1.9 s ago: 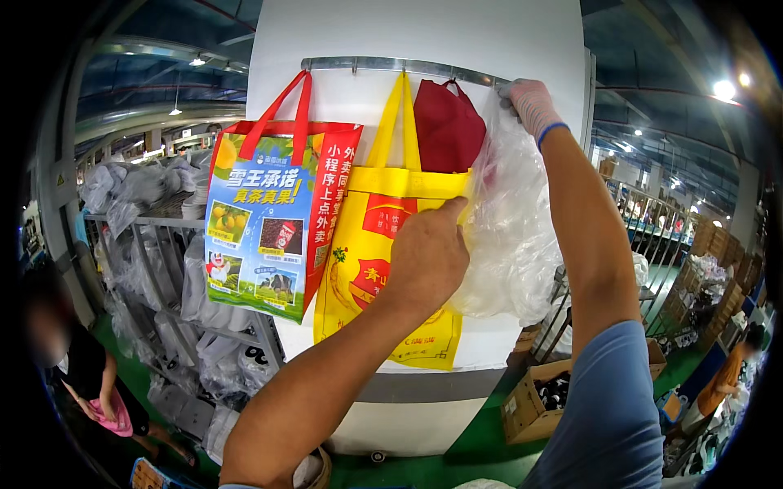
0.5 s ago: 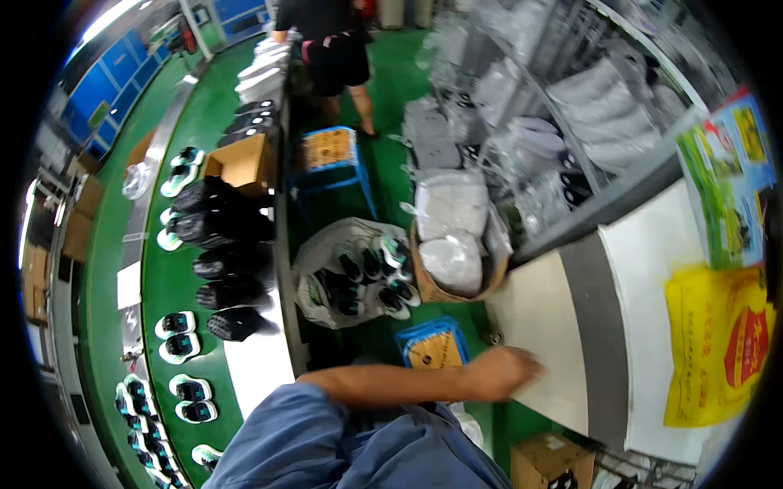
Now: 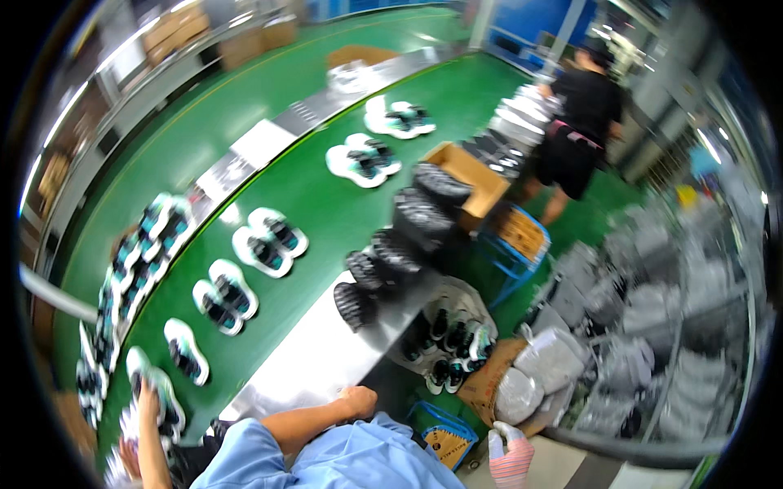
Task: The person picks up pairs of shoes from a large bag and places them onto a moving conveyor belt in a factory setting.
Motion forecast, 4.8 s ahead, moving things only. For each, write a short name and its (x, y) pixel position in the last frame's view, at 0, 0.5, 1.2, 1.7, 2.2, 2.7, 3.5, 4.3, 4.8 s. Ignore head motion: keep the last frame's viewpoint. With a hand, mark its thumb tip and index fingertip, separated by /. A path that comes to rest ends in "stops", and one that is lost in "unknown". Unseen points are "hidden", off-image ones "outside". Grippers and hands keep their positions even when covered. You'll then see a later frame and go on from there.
white and teal sneaker: (408, 346) (408, 346) (408, 346) (408, 346) (402, 347) (422, 339) (445, 411) (383, 198) (324, 97)
white and teal sneaker: (424, 333) (424, 333) (424, 333) (424, 333) (420, 337) (439, 328) (463, 385) (387, 248) (316, 111)
left hand: (371, 410)/(363, 407) (324, 383)/(323, 382) (371, 397)/(370, 393) (372, 398)/(371, 395) (371, 394)/(370, 391) (372, 389)/(370, 388) (429, 396)/(404, 375) (316, 326)/(311, 323) (329, 329)/(319, 319)
right hand: (491, 435)/(495, 425) (443, 392)/(443, 382) (468, 395)/(467, 398) (451, 360)/(453, 359) (409, 358)/(410, 355) (444, 356)/(443, 355) (490, 401)/(488, 398) (434, 274)/(423, 234) (418, 164)/(417, 124)

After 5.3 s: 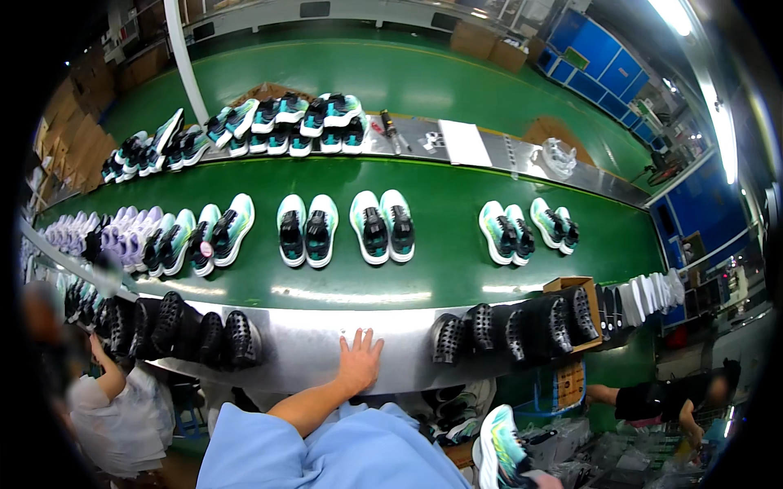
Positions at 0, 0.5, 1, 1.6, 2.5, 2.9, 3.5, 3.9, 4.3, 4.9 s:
white and teal sneaker: (502, 450) (462, 451) (437, 449) (433, 452) (438, 416) (403, 417) (399, 443) (399, 445) (396, 443) (403, 448)
white and teal sneaker: (482, 457) (462, 452) (448, 448) (441, 453) (449, 435) (419, 433) (413, 448) (412, 447) (410, 450) (405, 454)
left hand: (378, 362)/(379, 341) (367, 366)/(376, 342) (368, 373)/(372, 341) (365, 374)/(368, 341) (426, 441)/(427, 418) (385, 440)/(390, 417) (377, 470)/(389, 458) (379, 469)/(391, 462) (385, 477)/(399, 464) (376, 485)/(387, 472)
right hand: outside/(519, 481) (440, 470)/(445, 470) (431, 469)/(439, 469) (426, 472)/(427, 474) (413, 454)/(425, 452) (386, 457)/(393, 450) (393, 473)/(398, 465) (390, 474)/(396, 465) (397, 479)/(413, 468) outside/(417, 468)

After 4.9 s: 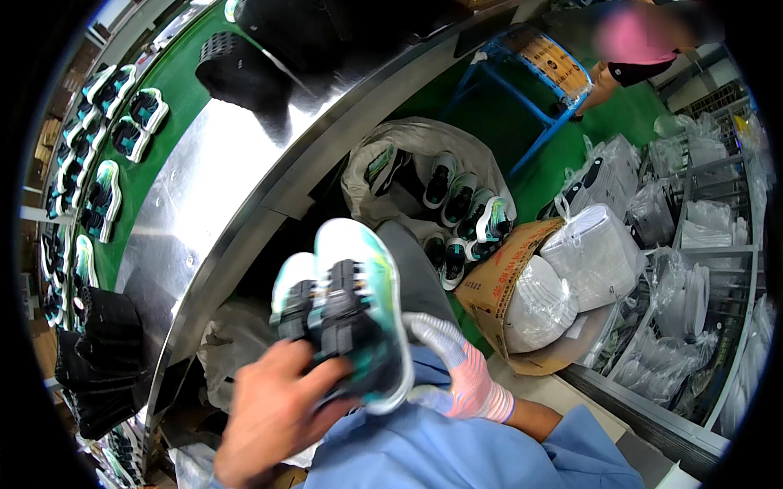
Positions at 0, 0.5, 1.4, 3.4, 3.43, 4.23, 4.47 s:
white and teal sneaker: (295, 306) (132, 263) hidden hidden hidden (113, 281) (113, 281)
white and teal sneaker: (358, 312) (118, 219) (143, 226) stops
white and teal sneaker: (382, 169) (382, 169) (382, 169) (370, 196) (368, 196) (221, 284) (194, 232)
white and teal sneaker: (439, 180) (439, 180) (439, 180) (430, 181) (425, 182) (287, 234) (252, 189)
left hand: (347, 414)/(337, 378) (124, 282)/(116, 255) (378, 248)/(374, 246) (376, 224)/(374, 210) (375, 223)/(373, 209) (291, 385)/(256, 359) (233, 304)/(206, 278)
right hand: (401, 399)/(407, 324) (431, 341)/(430, 316) (396, 202)/(406, 205) (424, 199)/(427, 199) (422, 198)/(425, 198) (335, 352)/(358, 320) (272, 280)/(293, 240)

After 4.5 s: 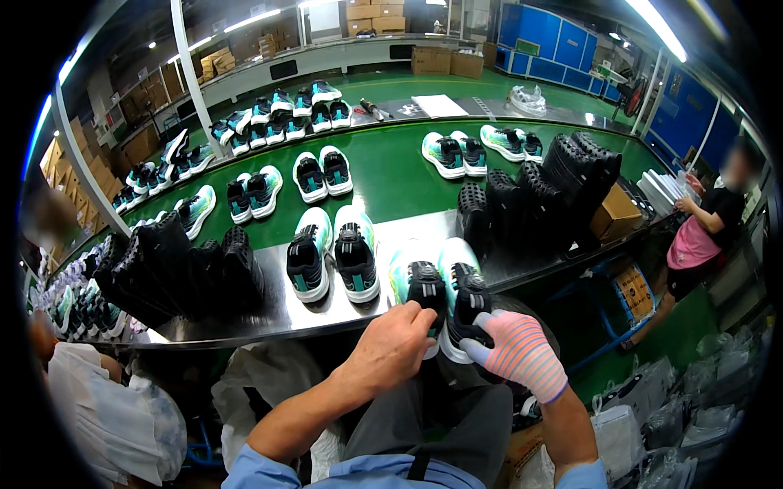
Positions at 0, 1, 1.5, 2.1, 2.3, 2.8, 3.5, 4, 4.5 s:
white and teal sneaker: (310, 254) (304, 237) (305, 241) (301, 258) stops
white and teal sneaker: (356, 253) (356, 253) (356, 253) (343, 243) stops
white and teal sneaker: (417, 289) (395, 242) (395, 242) (395, 242) (392, 233) (412, 228) hidden hidden hidden
white and teal sneaker: (464, 293) (434, 241) stops
left hand: (428, 344)/(431, 319) (339, 283)/(334, 262) (332, 277)/(330, 248) (362, 272)/(362, 248) (395, 268)/(400, 243) (434, 262)/(438, 243) (495, 294)/(517, 281) (493, 294)/(507, 286) (488, 292)/(499, 284)
right hand: (464, 345)/(484, 333) (446, 285)/(462, 249) (463, 318)/(479, 289) (505, 398)/(515, 385) (492, 404)/(502, 391) (502, 433)/(510, 426) (514, 418)/(517, 423) (523, 413)/(525, 420) (507, 416)/(510, 423)

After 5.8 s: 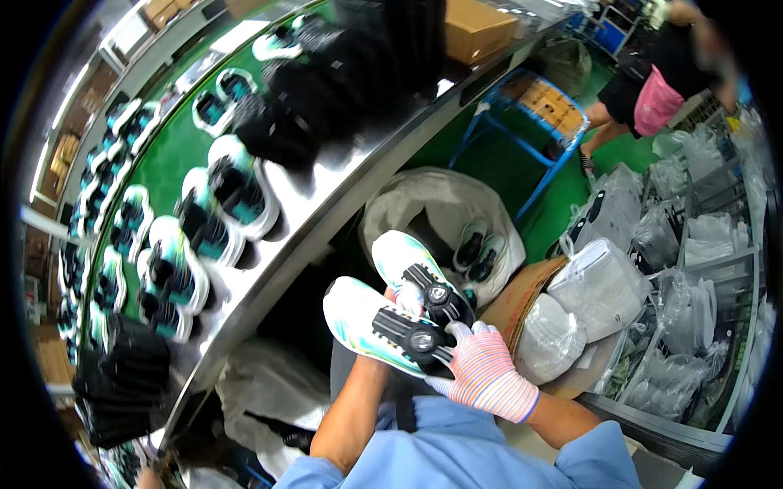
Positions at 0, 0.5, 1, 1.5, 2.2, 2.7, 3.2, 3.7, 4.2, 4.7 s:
white and teal sneaker: (385, 328) (370, 376) (384, 372) (386, 372) (390, 367) (392, 361) (395, 359) (398, 354) (398, 359) (393, 362)
white and teal sneaker: (420, 276) (399, 316) (426, 308) (424, 306) (426, 300) (426, 291) (432, 284) (436, 280) (437, 286) (432, 299)
left hand: (373, 289)/(406, 279) (352, 337)/(373, 323) (363, 331)/(379, 324) (365, 326)/(386, 320) (368, 326)/(385, 318) (373, 320)/(393, 311) (376, 316)/(397, 303) (379, 316)/(400, 302) (377, 315)/(401, 303) (372, 320)/(395, 313)
right hand: (429, 382)/(451, 355) (416, 412)/(423, 389) (427, 409)/(433, 379) (431, 409)/(429, 384) (433, 402)/(430, 379) (440, 394)/(436, 369) (443, 393)/(434, 368) (444, 394)/(435, 368) (444, 395)/(437, 369) (438, 399)/(435, 373)

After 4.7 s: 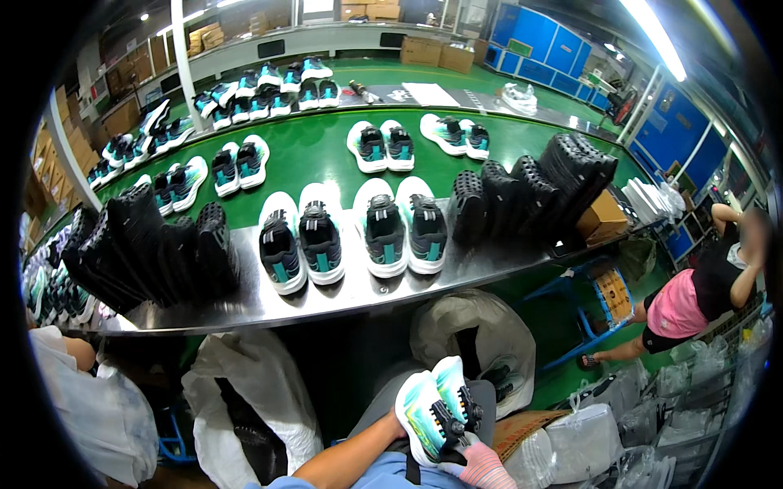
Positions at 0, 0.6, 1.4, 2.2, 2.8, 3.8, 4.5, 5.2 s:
white and teal sneaker: (427, 419) (433, 415) (420, 413) (443, 441) (420, 434) (427, 433) (462, 421) (518, 359)
white and teal sneaker: (456, 394) (463, 391) (435, 378) (474, 416) (449, 408) (455, 408) (489, 401) (534, 329)
left hand: (421, 381)/(441, 385) (441, 386)/(456, 383) (402, 377)/(425, 375) (409, 382)/(446, 390) (395, 391)/(418, 396) (405, 390)/(425, 396) (410, 354)/(407, 340) (365, 347)/(373, 318)
right hand: (441, 465)/(447, 444) (445, 465)/(453, 444) (442, 456)/(439, 432) outside/(467, 474) (439, 473)/(446, 459) (444, 470)/(451, 457) (486, 457)/(497, 440) (625, 390)/(608, 360)

